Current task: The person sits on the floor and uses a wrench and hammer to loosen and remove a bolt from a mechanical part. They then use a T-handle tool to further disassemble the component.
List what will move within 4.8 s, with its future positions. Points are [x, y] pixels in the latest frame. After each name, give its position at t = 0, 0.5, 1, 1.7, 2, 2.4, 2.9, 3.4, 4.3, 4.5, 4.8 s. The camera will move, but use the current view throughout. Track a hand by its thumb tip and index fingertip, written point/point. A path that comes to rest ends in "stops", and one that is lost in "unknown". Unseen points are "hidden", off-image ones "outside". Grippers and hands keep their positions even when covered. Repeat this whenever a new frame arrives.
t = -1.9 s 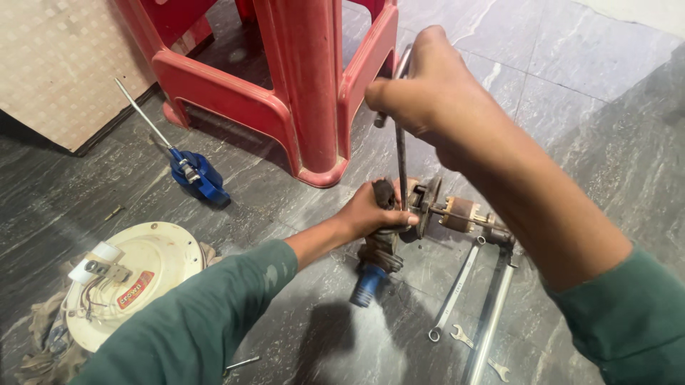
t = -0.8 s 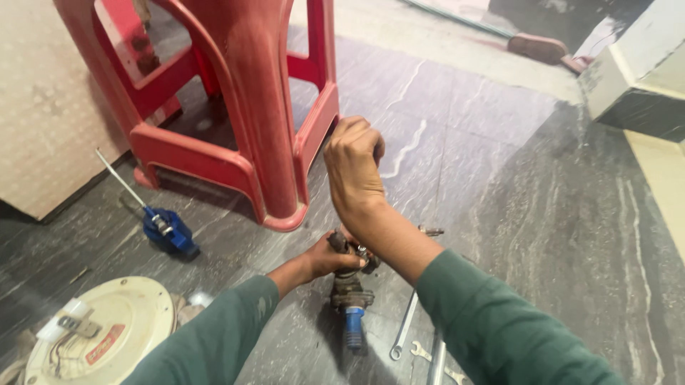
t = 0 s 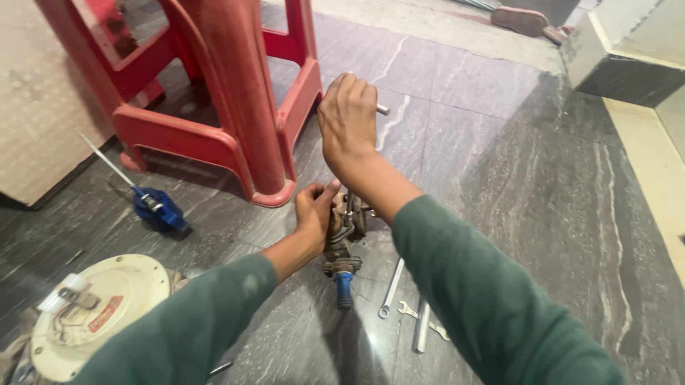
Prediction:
steel T-handle socket wrench: [381, 110] [344, 119] [346, 115] [360, 190] [348, 181] [341, 159] [329, 160] [328, 164] [330, 162] [328, 161] [334, 157]
rusty motor pump assembly with blue nozzle: [346, 228] [344, 242] [346, 232] [347, 218] [345, 213] [349, 211] [350, 214] [349, 213] [349, 221] stops
left hand: [333, 182]/[332, 193] [309, 173]/[318, 166] [329, 168]/[322, 168] [365, 230]/[307, 230] [348, 219]/[309, 205] [337, 213]/[307, 198] [335, 226]/[315, 201] [337, 229]/[318, 200] [398, 289]/[398, 249] [406, 293]/[428, 262] [402, 263]/[414, 234]
right hand: [335, 106]/[344, 93] [298, 127]/[299, 113] [295, 131]/[293, 119] [358, 132]/[354, 110] [337, 132]/[328, 99] [335, 118]/[323, 91] [306, 121]/[299, 98] [295, 114]/[302, 113] [319, 117]/[305, 86] [318, 119]/[305, 91] [328, 116]/[311, 87]

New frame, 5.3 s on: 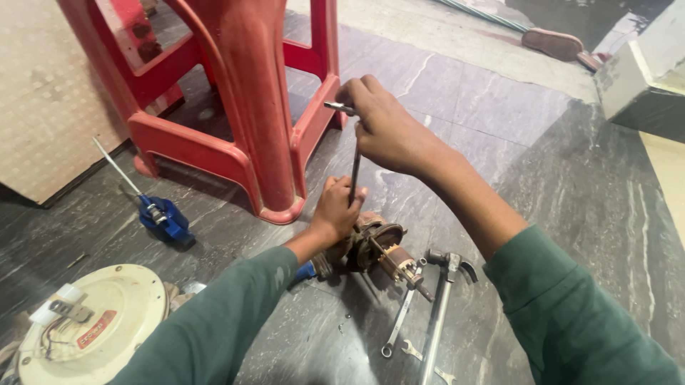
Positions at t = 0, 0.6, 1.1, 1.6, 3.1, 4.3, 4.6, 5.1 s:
steel T-handle socket wrench: [356, 163] [354, 157] [352, 159] [359, 154] [356, 156] [343, 157] [345, 159] [349, 163]
claw hammer with steel pipe handle: [440, 314] [439, 319] [406, 309] [524, 192] [494, 144] [462, 138] [468, 137] [476, 137]
left hand: [368, 190]/[360, 197] [360, 193]/[354, 200] [357, 195]/[352, 202] [358, 196]/[352, 203] [357, 197]/[351, 203] [369, 213]/[339, 177] [377, 238]/[362, 196] [413, 304]/[414, 276]
right hand: [368, 125]/[342, 99] [442, 253]/[426, 253] [445, 299]/[441, 292] [539, 199]/[536, 197] [518, 139]/[522, 143] [493, 132]/[487, 135] [495, 128]/[492, 133] [504, 125]/[501, 133]

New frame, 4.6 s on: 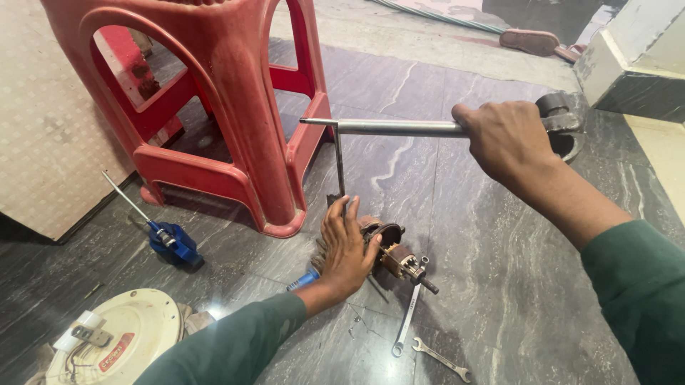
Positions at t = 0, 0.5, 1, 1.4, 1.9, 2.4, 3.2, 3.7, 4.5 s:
steel T-handle socket wrench: [339, 166] [343, 169] [345, 169] [345, 171] [345, 173] [344, 173] [348, 169] [356, 166] [367, 160]
rusty motor pump assembly with blue nozzle: [377, 248] [363, 248] [362, 247] [363, 249] stops
claw hammer with steel pipe handle: [447, 129] [454, 129] [456, 127] [455, 129] [455, 131] [454, 133] [457, 133] [466, 131] [477, 128]
left hand: [378, 238]/[359, 199] [420, 300]/[419, 273] [429, 286]/[409, 289] [461, 292]/[439, 261] [424, 303]/[424, 289] [404, 346]/[420, 297] [412, 296]/[418, 276] [439, 308]/[415, 275] [421, 326]/[409, 304]
right hand: [474, 121]/[473, 126] [483, 117]/[481, 125] [484, 115]/[480, 119] [484, 116]/[483, 122] [487, 120]/[484, 123] [483, 124]/[482, 125] [486, 127]/[483, 129] [493, 126]/[489, 127] [507, 123]/[505, 127]

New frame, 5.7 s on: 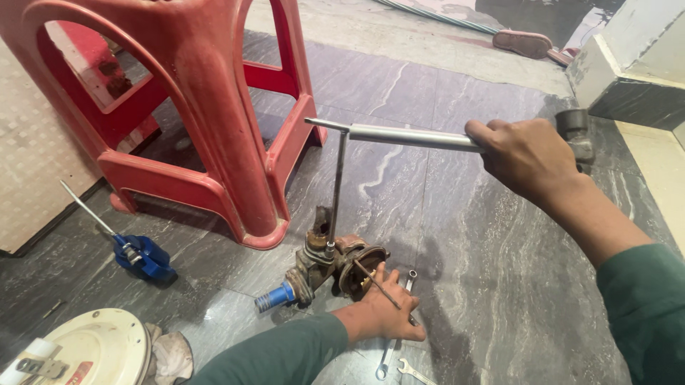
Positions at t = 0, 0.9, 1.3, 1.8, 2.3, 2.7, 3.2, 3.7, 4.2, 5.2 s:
steel T-handle socket wrench: [338, 180] [346, 179] [348, 181] [329, 195] [322, 196] [325, 192] [340, 173] [351, 161] [345, 163] [344, 164]
rusty motor pump assembly with blue nozzle: [341, 268] [339, 269] [340, 272] [336, 275] [343, 273] [341, 271] [349, 257] [356, 245] stops
claw hammer with steel pipe handle: [458, 142] [463, 149] [468, 153] [448, 161] [441, 162] [445, 161] [458, 152] [464, 148] stops
left hand: [423, 336]/[410, 308] [414, 337]/[403, 318] [411, 336]/[398, 323] [411, 330]/[398, 317] [313, 318]/[295, 276] [301, 326]/[284, 268] [314, 294]/[287, 234] [342, 278]/[303, 228] [351, 259]/[312, 236] [328, 266]/[314, 225]
right hand: [485, 134]/[484, 136] [486, 151]/[484, 144] [488, 155]/[487, 147] [470, 160]/[470, 158] [463, 159]/[463, 157] [465, 157]/[467, 160] [481, 156]/[480, 151] [487, 159]/[483, 148] [484, 152]/[484, 147] [483, 150]/[485, 146]

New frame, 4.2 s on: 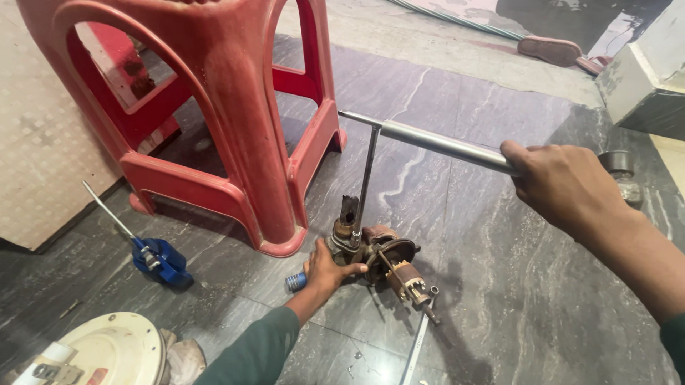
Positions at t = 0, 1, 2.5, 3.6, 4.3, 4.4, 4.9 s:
steel T-handle socket wrench: [368, 172] [368, 174] [353, 208] [381, 185] stops
rusty motor pump assembly with blue nozzle: [374, 257] [371, 257] [366, 277] [373, 278] [381, 285] [380, 277] [372, 271]
claw hammer with steel pipe handle: [492, 160] [494, 160] [476, 176] [503, 187] [506, 185] stops
left hand: [367, 270]/[328, 243] [342, 275]/[329, 232] [335, 278]/[333, 226] [354, 221]/[341, 200] [386, 262]/[373, 240] [393, 274]/[382, 251] [373, 294]/[360, 272]
right hand: [518, 167]/[518, 162] [517, 165]/[520, 161] [499, 164]/[504, 172] [526, 205]/[522, 190] [528, 201]/[528, 191] stops

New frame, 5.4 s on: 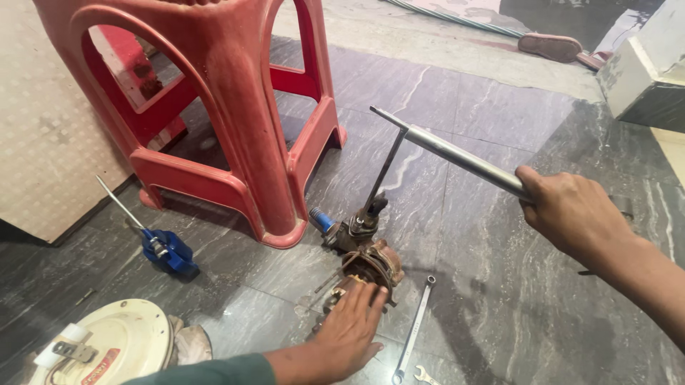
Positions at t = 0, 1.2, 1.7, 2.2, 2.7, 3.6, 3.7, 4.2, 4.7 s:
steel T-handle socket wrench: [386, 166] [391, 167] [382, 162] [388, 159] [388, 158] [401, 172] [402, 174] [425, 199] [445, 235]
rusty motor pump assembly with blue nozzle: [364, 258] [363, 257] [362, 254] [360, 250] [360, 249] [350, 239] [351, 239] [343, 256] [353, 263]
claw hammer with steel pipe handle: [508, 183] [513, 178] [501, 170] [506, 173] [505, 169] [512, 214] [512, 219] [542, 249] [555, 305]
left hand: [379, 343]/[377, 291] [347, 299]/[347, 280] [351, 285]/[354, 276] [346, 295]/[348, 275] [346, 296]/[345, 284] [349, 285]/[328, 242] [348, 291]/[337, 273] [322, 297]/[325, 290] [350, 302]/[344, 289]
right hand: [529, 196]/[532, 192] [534, 191]/[541, 189] [523, 184]/[528, 177] [530, 185]/[533, 184] [529, 185]/[533, 180] [521, 240]/[527, 232] [519, 245]/[523, 236] [554, 282]/[555, 259] [561, 338]/[565, 330]

